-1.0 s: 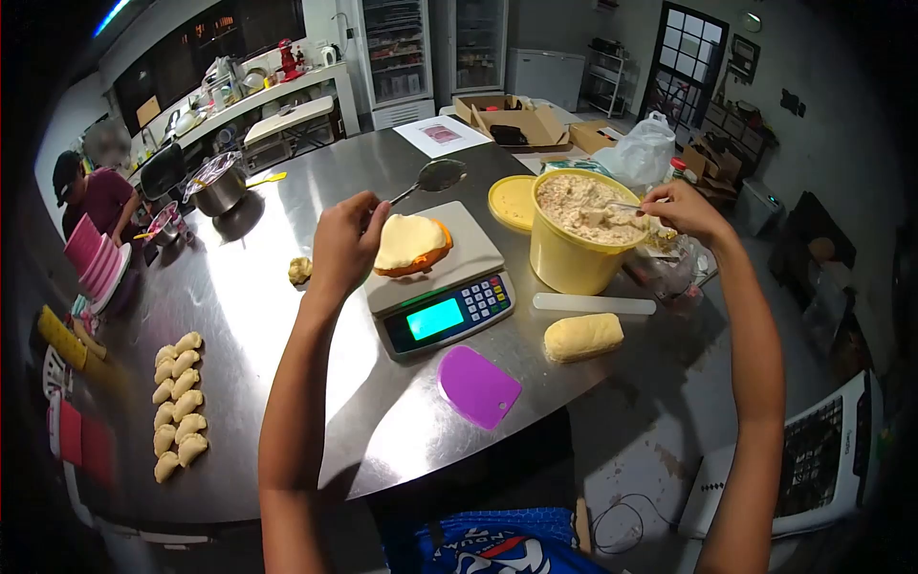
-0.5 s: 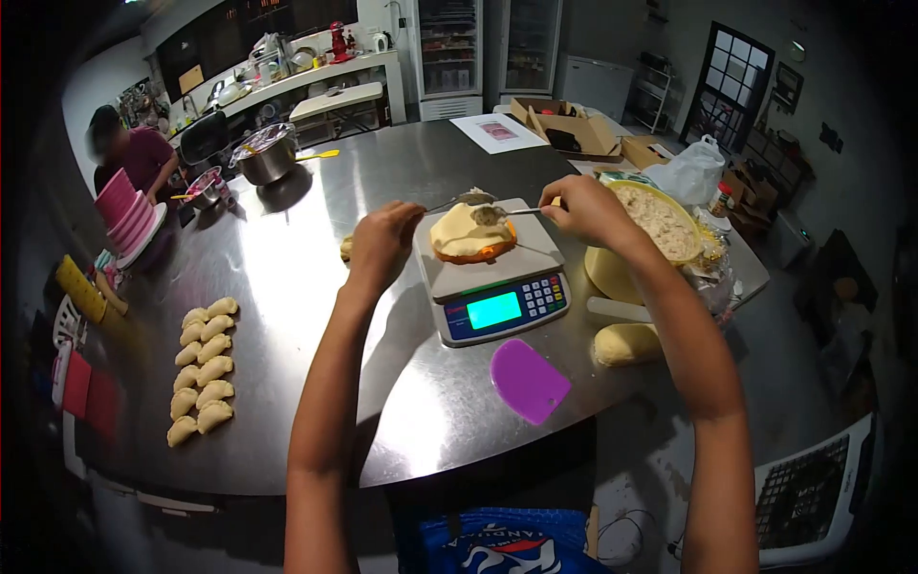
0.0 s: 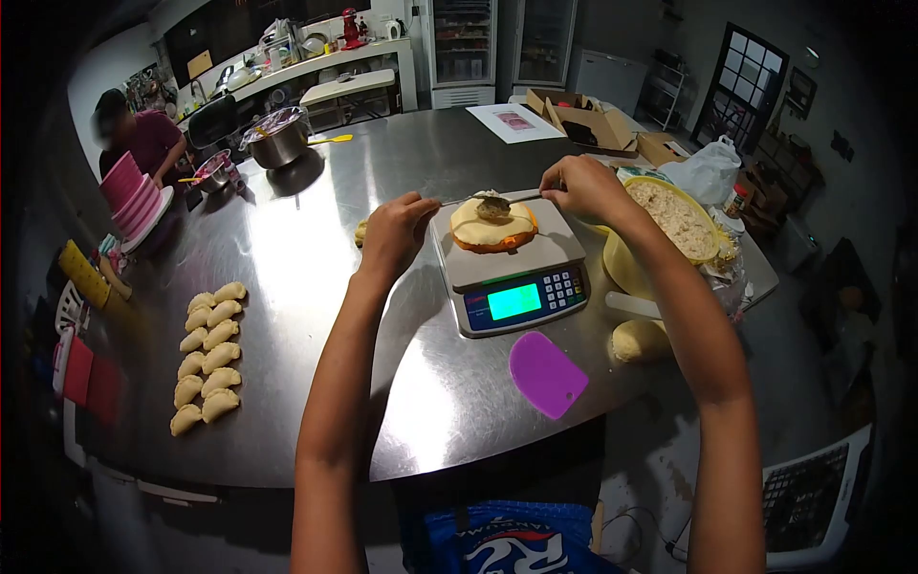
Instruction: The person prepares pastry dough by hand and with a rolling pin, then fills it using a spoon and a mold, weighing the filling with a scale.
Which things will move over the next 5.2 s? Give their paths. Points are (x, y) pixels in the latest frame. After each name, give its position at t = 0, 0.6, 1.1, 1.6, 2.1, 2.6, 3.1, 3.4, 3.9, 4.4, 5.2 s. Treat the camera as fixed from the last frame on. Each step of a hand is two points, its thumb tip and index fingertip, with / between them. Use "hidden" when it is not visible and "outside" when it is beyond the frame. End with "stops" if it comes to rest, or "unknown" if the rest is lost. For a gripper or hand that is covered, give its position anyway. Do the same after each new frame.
metal spoon: (473, 198) (473, 184) (484, 166) (638, 195) (644, 217) (616, 185) (636, 216) (637, 180) (472, 158) (469, 199) (462, 176)
metal spoon: (509, 202) (532, 179) (644, 179) (685, 234) (683, 246) (683, 225) (677, 243) (690, 226) (570, 190) (510, 205) (530, 188)
left hand: (431, 210)/(435, 205) (429, 201)/(430, 199) (435, 188)/(435, 180) (577, 183)/(581, 181) (599, 199)/(600, 200) (561, 184)/(568, 181) (591, 205)/(594, 202) (592, 187)/(593, 183) (432, 187)/(431, 186) (435, 212)/(436, 210) (419, 201)/(422, 198)
right hand: (549, 195)/(547, 192) (577, 183)/(571, 179) (668, 188)/(664, 183) (725, 241)/(723, 234) (717, 251)/(713, 251) (722, 235)/(721, 235) (712, 249)/(710, 251) (721, 238)/(720, 245) (616, 199)/(616, 197) (551, 203)/(551, 202) (569, 188)/(572, 184)

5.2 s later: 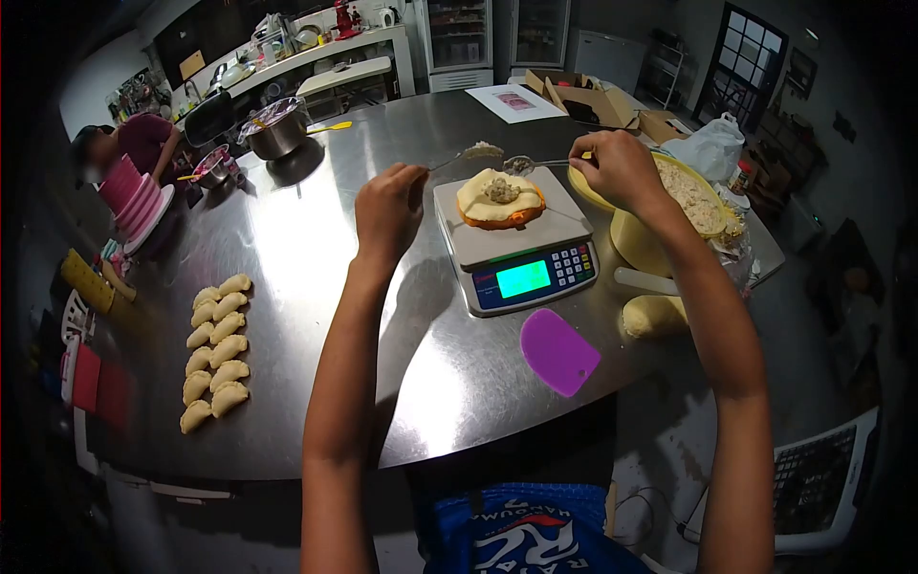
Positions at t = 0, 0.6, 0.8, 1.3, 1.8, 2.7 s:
metal spoon: (535, 164) (536, 157) (527, 141) (519, 183) (523, 188) (562, 155)
left hand: (424, 181)/(426, 177) (423, 182)/(425, 178) (432, 184)/(433, 181) (426, 181)/(427, 177) (412, 172)/(408, 171) (418, 174)/(413, 173)
right hand: (575, 163)/(577, 159) (579, 156)/(582, 152) (577, 147)/(577, 144) (561, 178)/(560, 172) (559, 186)/(565, 185) (602, 156)/(612, 156)

